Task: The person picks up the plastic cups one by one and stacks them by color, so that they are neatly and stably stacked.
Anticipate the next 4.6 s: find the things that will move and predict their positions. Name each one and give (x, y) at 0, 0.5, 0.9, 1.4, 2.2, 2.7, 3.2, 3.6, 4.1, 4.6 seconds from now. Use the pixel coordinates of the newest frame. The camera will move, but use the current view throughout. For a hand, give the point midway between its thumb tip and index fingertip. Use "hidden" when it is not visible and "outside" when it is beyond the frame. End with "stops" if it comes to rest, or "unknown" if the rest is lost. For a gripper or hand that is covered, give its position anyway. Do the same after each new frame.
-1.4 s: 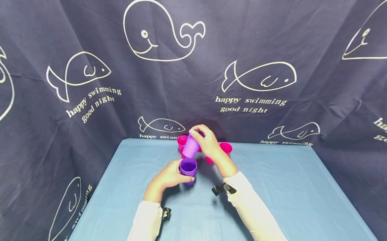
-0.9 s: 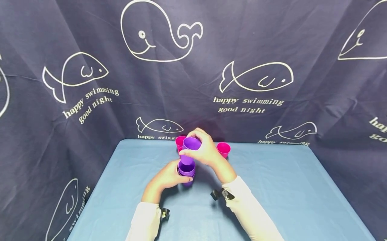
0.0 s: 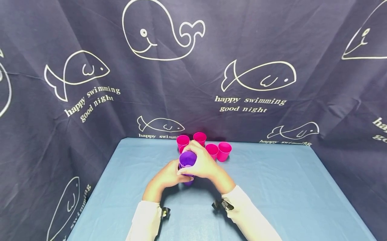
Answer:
pink plastic cup: (224, 151) (224, 151) (224, 151) (224, 151) (229, 152) (230, 152) (234, 154) (236, 156) (235, 165) (226, 169)
left hand: (196, 174) (196, 174) (197, 173) (194, 172) (189, 167) (184, 190) (204, 191) (216, 187) (223, 176) (220, 172)
right hand: (183, 165) (183, 169) (189, 163) (215, 148) (229, 146) (228, 148) (233, 148) (234, 154) (233, 164) (226, 168)

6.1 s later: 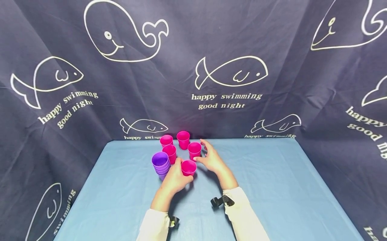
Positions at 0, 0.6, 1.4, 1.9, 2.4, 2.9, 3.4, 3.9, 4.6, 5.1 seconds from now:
pink plastic cup: (195, 151) (195, 151) (195, 151) (198, 147) (195, 148) (194, 150) (191, 154) (190, 157) (189, 162) (188, 164)
right hand: (201, 150) (199, 150) (198, 148) (201, 144) (199, 144) (197, 146) (194, 151) (192, 154) (191, 162) (191, 165)

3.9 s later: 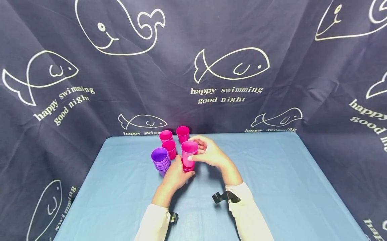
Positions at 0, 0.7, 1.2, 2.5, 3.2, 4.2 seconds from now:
pink plastic cup: (189, 153) (188, 158) (188, 161) (187, 163) stops
right hand: (192, 150) (191, 158) (191, 161) (194, 150) (186, 150) (180, 154)

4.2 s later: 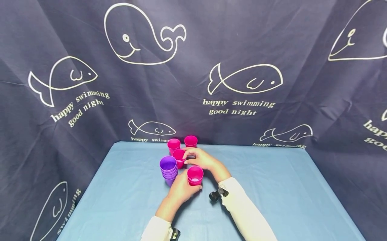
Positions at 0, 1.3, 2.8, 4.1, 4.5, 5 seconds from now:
pink plastic cup: (179, 158) (191, 154) (199, 157) (197, 167) (197, 169) (196, 172)
right hand: (188, 162) (200, 157) (208, 158) (198, 167) (198, 170) (197, 175)

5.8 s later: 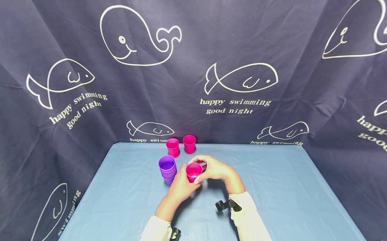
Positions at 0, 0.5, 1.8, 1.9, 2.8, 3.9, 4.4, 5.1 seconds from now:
pink plastic cup: (189, 144) (189, 144) (189, 144) (189, 144) (188, 144) (195, 146) (198, 145) (199, 146)
right hand: (196, 175) (195, 174) (204, 146) (203, 147) (196, 148) (199, 151) (202, 145) (202, 145)

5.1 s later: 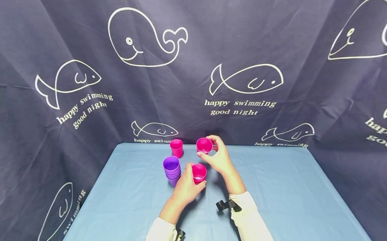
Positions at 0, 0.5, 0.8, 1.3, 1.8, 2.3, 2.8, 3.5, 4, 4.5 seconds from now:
pink plastic cup: (204, 147) (206, 148) (204, 151) (202, 155) (200, 159) (199, 164) (198, 168) stops
right hand: (206, 146) (206, 147) (204, 149) (202, 152) (200, 157) (198, 163) (197, 170) (198, 173) (195, 163) (197, 154)

